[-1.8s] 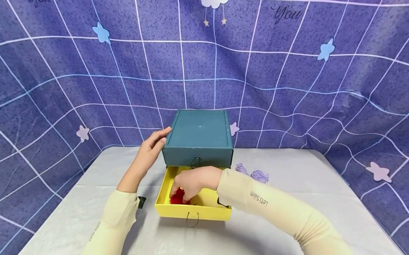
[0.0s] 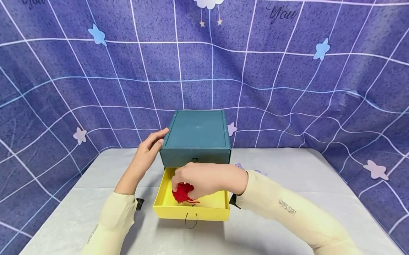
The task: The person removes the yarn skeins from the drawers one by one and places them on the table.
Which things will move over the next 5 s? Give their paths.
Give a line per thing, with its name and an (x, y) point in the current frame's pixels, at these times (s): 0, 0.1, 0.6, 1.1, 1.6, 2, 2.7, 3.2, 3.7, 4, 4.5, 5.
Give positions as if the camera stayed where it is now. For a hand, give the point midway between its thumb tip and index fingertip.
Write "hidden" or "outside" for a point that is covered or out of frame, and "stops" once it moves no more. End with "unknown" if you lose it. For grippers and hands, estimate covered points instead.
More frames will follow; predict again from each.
red yarn skein: (183, 192) (185, 191) (200, 183) (220, 171) (245, 157) (265, 158) (275, 173) (274, 177) stops
right hand: (178, 194) (180, 193) (194, 186) (215, 171) (243, 157) (262, 157) (272, 172) (273, 177) (273, 173) (273, 170) (265, 156) (251, 156)

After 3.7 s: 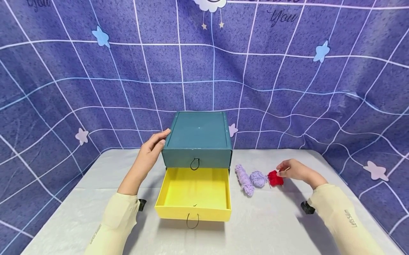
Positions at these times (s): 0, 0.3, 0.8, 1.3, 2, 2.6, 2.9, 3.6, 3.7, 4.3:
yellow drawer with black loop handle: (193, 212) (193, 212) (193, 212) (193, 212) (193, 212) (194, 211) (193, 211) (195, 198) (196, 195) (198, 179)
right hand: (274, 174) (273, 170) (266, 157) (252, 157) (189, 229) (184, 232) (186, 231) (187, 214) (188, 211) (192, 191)

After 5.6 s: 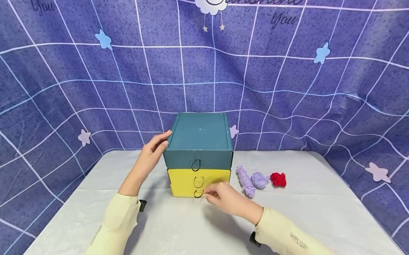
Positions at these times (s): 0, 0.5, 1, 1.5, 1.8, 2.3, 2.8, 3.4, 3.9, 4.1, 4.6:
yellow drawer with black loop handle: (199, 192) (199, 192) (199, 191) (199, 194) (199, 199) (198, 210) (198, 217) stops
right hand: (200, 196) (196, 200) (192, 199) (193, 205) (193, 213) (192, 227) (191, 234) (191, 221) (197, 197) (197, 196) (192, 206)

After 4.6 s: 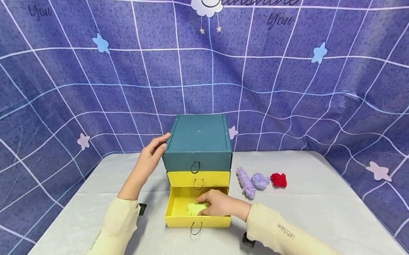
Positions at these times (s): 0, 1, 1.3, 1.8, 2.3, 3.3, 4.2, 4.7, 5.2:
neon yellow yarn skein: (199, 210) (199, 206) (202, 203) (209, 198) (222, 195) (274, 177) (294, 178) (294, 181) (296, 182)
right hand: (192, 208) (196, 206) (199, 204) (206, 199) (220, 196) (271, 177) (293, 177) (293, 179) (296, 175)

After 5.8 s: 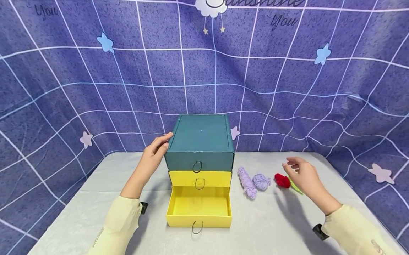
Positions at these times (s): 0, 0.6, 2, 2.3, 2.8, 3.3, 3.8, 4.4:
yellow drawer with black loop handle: (199, 220) (199, 220) (199, 220) (199, 219) (200, 211) (201, 198) (200, 194) hidden
right hand: (280, 162) (248, 176) (195, 237) (192, 233) (193, 223) (195, 209) (196, 203) unknown

